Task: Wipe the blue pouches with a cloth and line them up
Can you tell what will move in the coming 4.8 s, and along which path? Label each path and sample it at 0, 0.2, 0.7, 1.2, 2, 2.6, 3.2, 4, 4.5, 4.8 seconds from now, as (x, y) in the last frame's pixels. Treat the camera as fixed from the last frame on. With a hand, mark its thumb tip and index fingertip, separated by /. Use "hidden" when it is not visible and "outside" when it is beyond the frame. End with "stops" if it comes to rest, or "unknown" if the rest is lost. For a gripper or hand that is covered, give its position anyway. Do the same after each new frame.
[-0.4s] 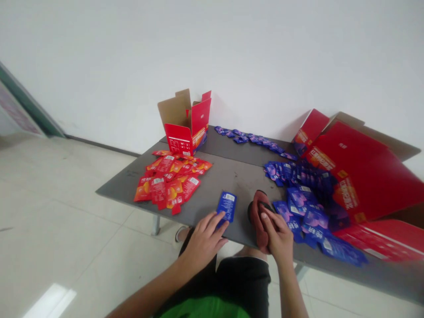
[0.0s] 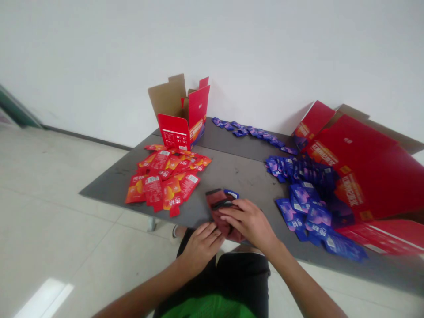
reddish-brown cloth: (223, 213) (226, 195) (227, 195) (231, 186) (230, 195) (232, 190) (223, 210) (266, 218) (271, 218) (271, 218)
blue pouch: (231, 197) (227, 212) (227, 213) (227, 209) (227, 213) (227, 213) (232, 195) (231, 212) (227, 209) (230, 209)
left hand: (221, 242)/(228, 234) (221, 241)/(229, 231) (220, 241)/(229, 232) (221, 241)/(229, 232) (221, 241)/(229, 232) (221, 239)/(229, 232) (221, 239)/(229, 232) (223, 237)/(233, 227) (231, 191)/(232, 182) (235, 196)/(236, 185)
right hand: (229, 216)/(223, 209) (226, 197)/(221, 192) (227, 198)/(223, 193) (229, 193)/(225, 188) (229, 197)/(225, 192) (231, 194)/(227, 188) (226, 206)/(220, 201) (269, 216)/(267, 207) (275, 217)/(274, 208) (274, 217)/(273, 207)

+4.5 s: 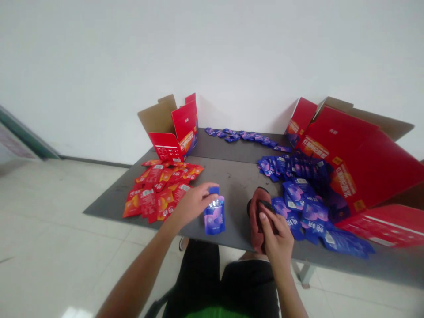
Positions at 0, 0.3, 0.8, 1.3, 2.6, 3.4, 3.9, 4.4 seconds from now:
reddish-brown cloth: (258, 218) (258, 218) (221, 208) (213, 208) (214, 205) (228, 187) (248, 216) (252, 216)
blue pouch: (214, 213) (221, 213) (212, 217) (223, 192) hidden (220, 212) (223, 217) (230, 183)
left hand: (217, 195)/(219, 186) (224, 200)/(225, 188) (219, 244)/(223, 234) (220, 244)/(222, 236) (220, 242)/(223, 235) (219, 245)/(223, 234) (216, 239)/(224, 228) (208, 184)/(209, 181)
right hand: (262, 216)/(262, 207) (261, 216)/(261, 206) (223, 212)/(218, 205) (215, 208)/(211, 204) (215, 206)/(211, 202) (225, 188)/(222, 185) (249, 212)/(245, 204) (252, 212)/(249, 205)

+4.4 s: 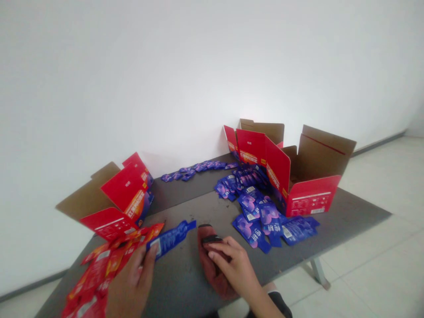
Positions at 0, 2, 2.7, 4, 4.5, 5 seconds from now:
reddish-brown cloth: (213, 258) hidden (213, 270) hidden hidden (202, 278)
blue pouch: (170, 239) (264, 183) stops
blue pouch: hidden hidden hidden (189, 172) (185, 172) (189, 218)
left hand: (149, 254)/(155, 247) (259, 181)/(258, 176) (216, 198)/(218, 197) (195, 175)/(191, 172) (192, 176)/(189, 176) (179, 208)/(182, 213)

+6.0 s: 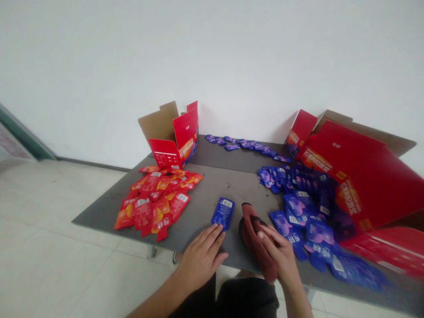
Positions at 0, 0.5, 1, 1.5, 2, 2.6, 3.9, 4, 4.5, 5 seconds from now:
reddish-brown cloth: (256, 239) (212, 236) (210, 236) (213, 236) (214, 234) (224, 206) (213, 233) (219, 220) (253, 223) (264, 233)
blue pouch: (223, 215) (224, 216) (223, 216) (224, 215) (223, 214) (220, 233) (226, 214) (218, 241) (225, 231) (220, 233)
left hand: (226, 254)/(226, 235) (217, 271)/(223, 261) (217, 267)/(223, 262) (215, 268)/(223, 262) (214, 268)/(223, 261) (215, 268)/(224, 258) (213, 264)/(222, 261) (214, 267)/(224, 260) (220, 262)/(227, 246) (212, 228)/(212, 220)
right hand: (258, 234)/(255, 227) (214, 239)/(208, 233) (214, 236)/(209, 231) (214, 236)/(209, 233) (215, 235)/(211, 231) (223, 209)/(220, 205) (214, 235)/(209, 231) (218, 223)/(214, 217) (253, 222)/(252, 212) (267, 230)/(267, 221)

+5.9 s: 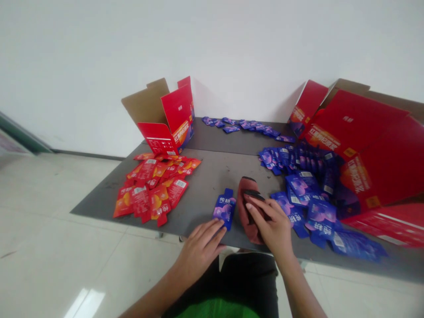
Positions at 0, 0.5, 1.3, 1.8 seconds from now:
reddish-brown cloth: (250, 209) (226, 188) (222, 197) (225, 186)
blue pouch: (224, 210) (222, 214) (221, 219) (220, 212)
right hand: (250, 207)/(248, 197) (225, 192)/(222, 187) (221, 199)/(217, 195) (225, 189)/(221, 185)

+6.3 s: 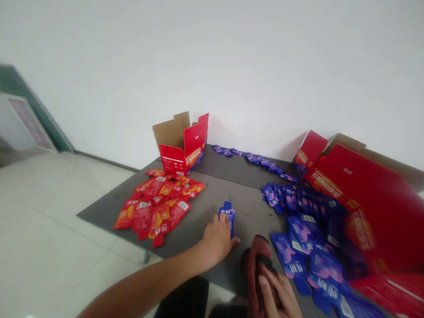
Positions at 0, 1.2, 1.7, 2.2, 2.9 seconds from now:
reddish-brown cloth: (258, 272) (240, 232) (222, 216) (224, 211) (211, 242)
blue pouch: (227, 219) (222, 229) (220, 240) (220, 240) (223, 220)
left hand: (238, 238)/(230, 217) (232, 293)/(227, 255) (224, 289)/(225, 269) (224, 289)/(225, 268) (224, 288)/(222, 272)
right hand: (260, 280)/(259, 268) (240, 230)/(238, 221) (221, 220)/(218, 214) (222, 216)/(219, 210) (212, 235)/(208, 230)

